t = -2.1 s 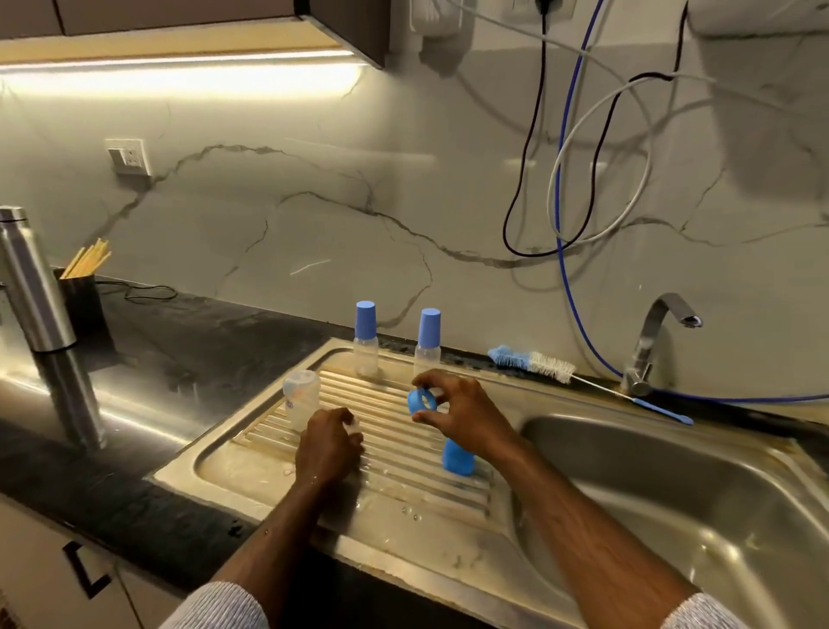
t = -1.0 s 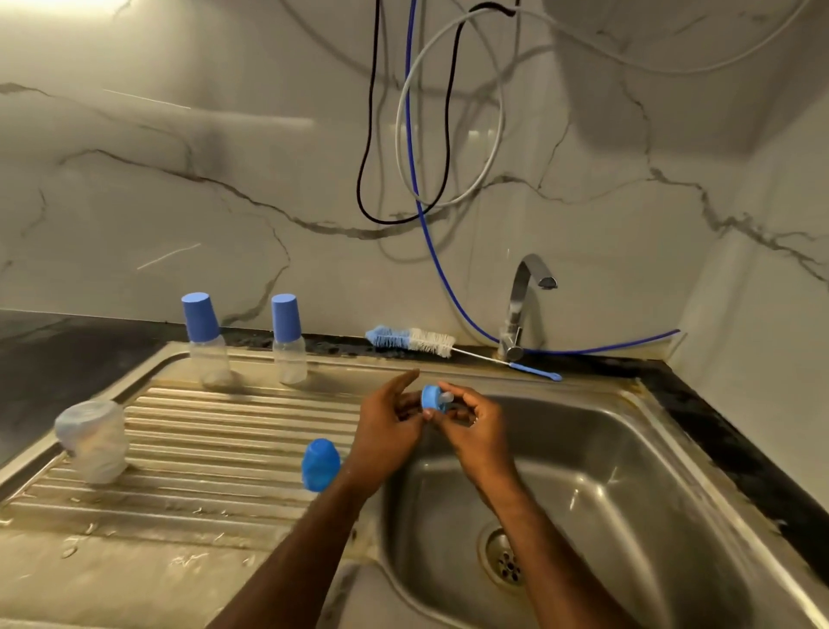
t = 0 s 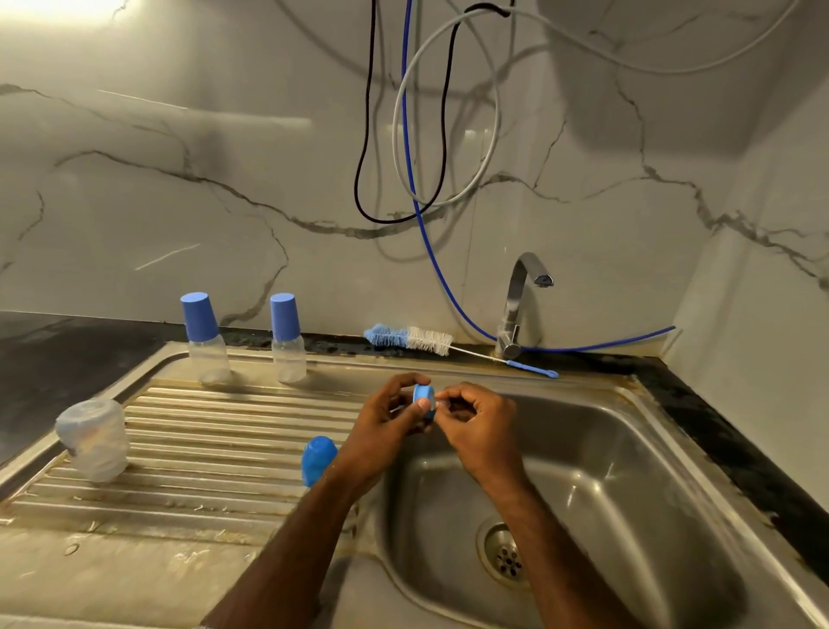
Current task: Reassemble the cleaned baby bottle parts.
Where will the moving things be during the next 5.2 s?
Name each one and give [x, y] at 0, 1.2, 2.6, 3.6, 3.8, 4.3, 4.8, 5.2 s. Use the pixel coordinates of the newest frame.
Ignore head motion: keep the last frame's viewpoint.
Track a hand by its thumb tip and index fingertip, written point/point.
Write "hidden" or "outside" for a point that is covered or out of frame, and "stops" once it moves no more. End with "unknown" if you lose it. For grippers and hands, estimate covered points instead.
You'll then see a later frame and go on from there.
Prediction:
blue screw ring: [424, 398] [428, 412] [428, 412] [428, 415] [432, 418] [413, 403] [181, 442] [211, 447]
clear silicone bottle nipple: [437, 402] [442, 411] [444, 413] [449, 413] [454, 413] [436, 399] [209, 428] [236, 433]
left hand: [426, 399]/[428, 380] [422, 392]/[439, 398] [437, 411]/[440, 400] [430, 412]/[436, 397] [430, 413]/[441, 400] [380, 401]/[387, 414] [93, 396]/[24, 381] [143, 426]/[98, 395]
right hand: [434, 404]/[435, 397] [438, 414]/[437, 395] [436, 415]/[435, 397] [441, 421]/[440, 401] [445, 414]/[444, 401] [412, 415]/[423, 389] [175, 457]/[197, 427] [208, 461]/[224, 432]

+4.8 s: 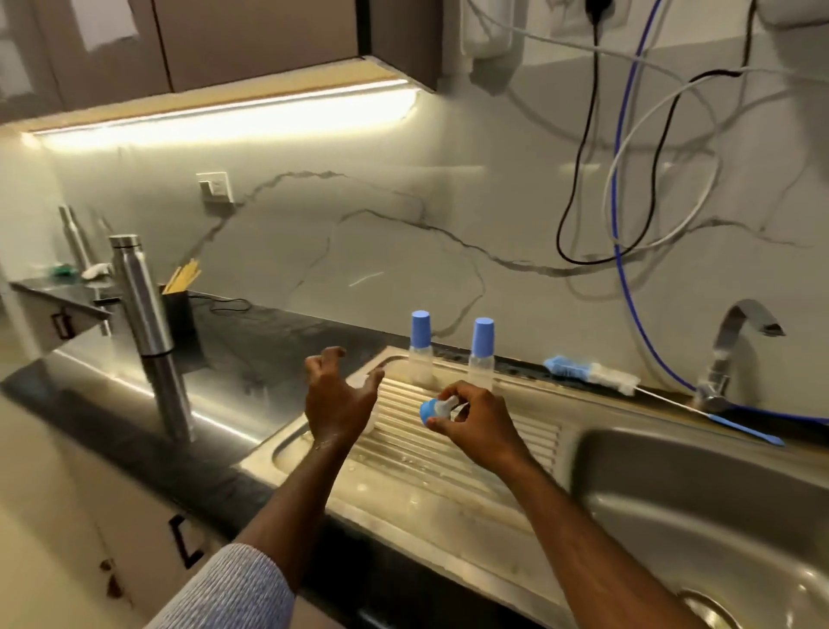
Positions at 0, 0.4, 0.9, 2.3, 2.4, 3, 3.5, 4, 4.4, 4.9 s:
blue screw ring: [429, 412] [445, 421] [604, 420] [663, 448] [662, 447] [670, 430] [664, 429] [646, 414] [519, 383] [534, 409]
clear silicone bottle nipple: [447, 407] [462, 416] [628, 426] [688, 445] [688, 443] [690, 419] [688, 419] [667, 412] [530, 369] [552, 401]
clear baby bottle body: [370, 397] [368, 394] [535, 391] [623, 453] [623, 451] [640, 454] [634, 453] [617, 433] [496, 401] [508, 416]
blue dome bottle cap: [514, 459] [514, 459] [514, 459] [514, 459] [514, 459] [514, 459] [514, 459] [514, 459] [514, 459] [584, 413]
left hand: [380, 370]/[348, 354] [392, 399]/[365, 373] [542, 393]/[521, 379] [652, 461]/[646, 429] [651, 463]/[642, 426] [655, 440]/[655, 435] [655, 443]/[647, 430] [639, 449]/[622, 401] [518, 405]/[502, 380] [527, 435]/[517, 393]
right hand: [425, 422]/[439, 405] [442, 431]/[454, 413] [601, 433]/[613, 408] [671, 459]/[667, 434] [669, 457]/[665, 435] [701, 414]/[663, 401] [672, 416]/[652, 401] [639, 413]/[636, 405] [537, 460]/[548, 426] [578, 408]/[600, 403]

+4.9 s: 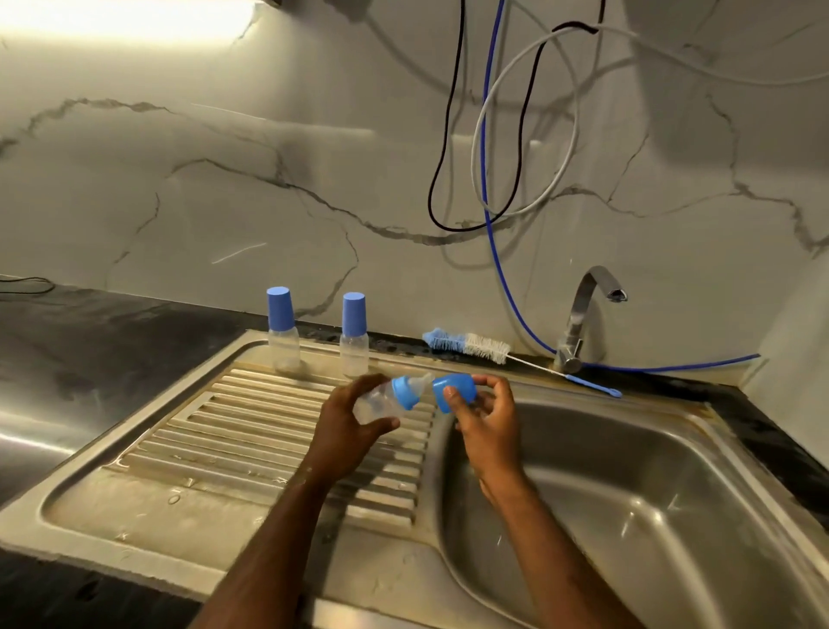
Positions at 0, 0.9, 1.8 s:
clear baby bottle body: [377, 403] [394, 410] [429, 379]
blue dome bottle cap: [455, 392] [435, 398] [437, 346]
left hand: [397, 423]/[385, 378] [416, 427]/[404, 380] [394, 385]/[384, 365]
right hand: [447, 389]/[469, 380] [429, 399]/[449, 385] [420, 371]/[446, 341]

